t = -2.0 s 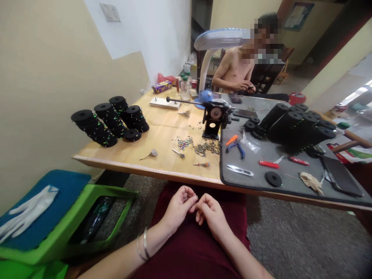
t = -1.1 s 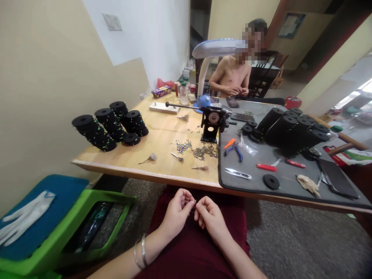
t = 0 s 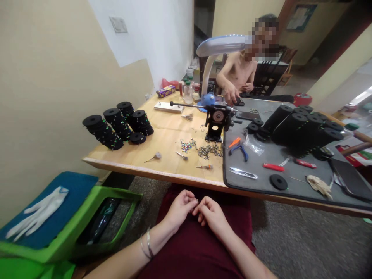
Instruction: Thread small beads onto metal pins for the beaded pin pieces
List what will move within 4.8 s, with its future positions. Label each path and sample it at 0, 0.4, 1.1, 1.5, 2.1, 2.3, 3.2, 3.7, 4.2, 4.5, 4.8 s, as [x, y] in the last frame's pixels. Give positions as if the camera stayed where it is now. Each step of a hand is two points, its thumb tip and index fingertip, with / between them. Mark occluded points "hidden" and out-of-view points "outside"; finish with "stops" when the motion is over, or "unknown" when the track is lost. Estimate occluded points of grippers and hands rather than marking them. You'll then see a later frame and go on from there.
gray bead bundle with white stem: [183, 157] [183, 157] [183, 157] [183, 157] [183, 157] [183, 157] [183, 157] [183, 158] [193, 187] [200, 205] [201, 206]
left hand: [199, 200]/[193, 198] [199, 200]/[193, 198] [196, 203]/[197, 200] [199, 199]/[197, 205] [193, 189]/[186, 193] [188, 189]/[180, 193] [206, 201]/[207, 209] [181, 159]/[186, 158] [197, 184]/[194, 186] [205, 204]/[202, 205] [206, 204]/[201, 207]
right hand: [199, 206]/[201, 209] [199, 206]/[201, 209] [197, 201]/[200, 208] [200, 207]/[198, 212] [226, 202]/[221, 202] [241, 197]/[237, 197] [208, 208]/[208, 213] [214, 203]/[215, 210] [210, 201]/[212, 208] [207, 202]/[209, 209] [206, 201]/[208, 208]

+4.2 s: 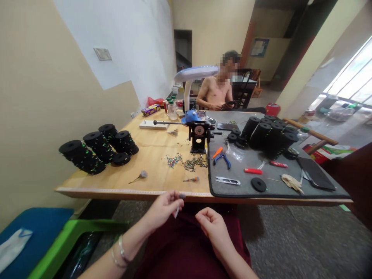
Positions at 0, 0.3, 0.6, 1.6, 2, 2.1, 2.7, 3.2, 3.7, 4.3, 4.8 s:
gray bead bundle with white stem: [180, 202] [188, 220] [189, 220] [185, 220] [185, 219] [185, 219] [185, 219] [188, 221] [185, 220] [183, 215] [173, 207]
left hand: [183, 198]/[180, 201] [192, 217]/[190, 220] [193, 218]/[188, 222] [192, 217]/[188, 221] [192, 217]/[187, 220] [192, 217]/[187, 220] [191, 220]/[187, 223] [194, 223]/[191, 225] [191, 223]/[191, 223] [191, 217]/[191, 215] [178, 204]/[181, 202]
right hand: [196, 213]/[199, 220] [193, 215]/[197, 223] [193, 214]/[196, 222] [193, 215]/[197, 224] [190, 217]/[195, 226] [190, 217]/[195, 226] [190, 217]/[194, 224] [195, 211]/[198, 218] [196, 211]/[201, 218] [191, 219]/[194, 223] [197, 226]/[200, 228]

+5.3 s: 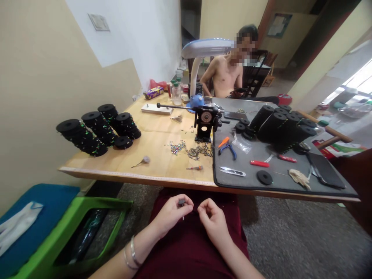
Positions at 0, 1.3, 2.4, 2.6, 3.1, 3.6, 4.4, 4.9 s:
gray bead bundle with white stem: [182, 205] [189, 193] [192, 175] [186, 200] [183, 209] stops
orange bead bundle on wire stem: [196, 168] [196, 168] [200, 173] [192, 195] [190, 204] [191, 206] [187, 202] [188, 202]
left hand: [194, 206]/[193, 207] [201, 195]/[198, 200] [199, 177]/[199, 179] [200, 200]/[196, 201] [197, 207]/[194, 210] [198, 210]/[193, 213] [195, 204]/[192, 208] [195, 206]/[193, 209]
right hand: [199, 207]/[201, 213] [208, 196]/[207, 185] [212, 192]/[212, 199] [207, 196]/[206, 203] [198, 202]/[199, 209] [196, 202]/[197, 210] [192, 211]/[194, 218] [191, 212]/[193, 219]

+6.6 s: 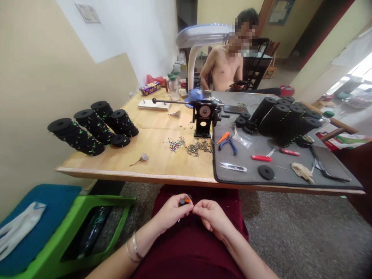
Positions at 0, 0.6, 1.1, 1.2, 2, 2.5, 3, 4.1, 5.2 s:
gray bead bundle with white stem: [181, 205] [182, 204] [180, 204] [182, 200] [167, 155] [172, 173] [178, 196] [187, 195] [190, 204]
orange bead bundle on wire stem: [187, 200] [188, 201] [185, 201] [186, 195] [172, 153] stops
left hand: [194, 205]/[191, 209] [194, 206]/[192, 209] [194, 204]/[195, 204] [192, 202]/[193, 199] [175, 155]/[171, 142] [165, 146]/[167, 140] [194, 194]/[191, 195] [200, 196]/[196, 200] [196, 200]/[192, 199]
right hand: [193, 207]/[196, 213] [196, 201]/[198, 207] [195, 203]/[197, 208] [194, 205]/[197, 209] [205, 198]/[207, 203] [205, 197]/[207, 202] [208, 195]/[209, 202] [202, 200]/[202, 206] [202, 195]/[203, 202]

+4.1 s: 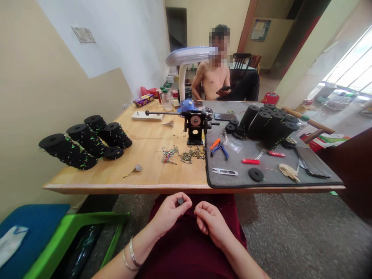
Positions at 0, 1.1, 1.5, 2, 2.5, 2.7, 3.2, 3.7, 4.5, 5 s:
gray bead bundle with white stem: [180, 202] [184, 211] [186, 212] [187, 211] [184, 210] [183, 210] [184, 208] [187, 209] [186, 208] [180, 203]
left hand: [193, 203]/[190, 207] [190, 207]/[186, 206] [191, 209]/[188, 211] [192, 209]/[189, 212] [191, 207]/[187, 211] [191, 207]/[187, 210] [191, 207]/[188, 211] [194, 210]/[189, 215] [193, 211]/[190, 214] [189, 204]/[191, 207]
right hand: [196, 206]/[196, 213] [195, 201]/[197, 209] [192, 203]/[195, 211] [191, 204]/[195, 210] [193, 205]/[197, 212] [191, 208]/[195, 216] [190, 206]/[194, 214] [190, 204]/[194, 210] [194, 202]/[195, 209] [188, 210]/[192, 215]

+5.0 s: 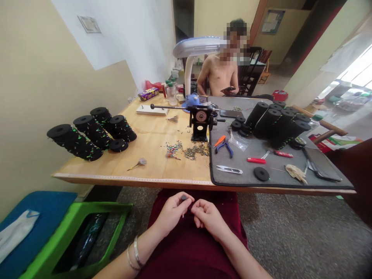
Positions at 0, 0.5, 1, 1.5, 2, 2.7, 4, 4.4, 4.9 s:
gray bead bundle with white stem: [184, 198] [172, 190] [182, 202] [182, 200] [188, 204] [191, 207] [188, 200] stops
left hand: [193, 200]/[194, 203] [180, 189]/[183, 190] [192, 200]/[193, 200] [192, 200]/[192, 205] [194, 201]/[191, 200] [198, 203]/[194, 207] [194, 197]/[191, 201] stops
right hand: [191, 206]/[195, 211] [196, 208]/[199, 212] [196, 204]/[198, 210] [191, 203]/[191, 201] [197, 198]/[200, 204] [196, 199]/[198, 205] [194, 202]/[197, 210] stops

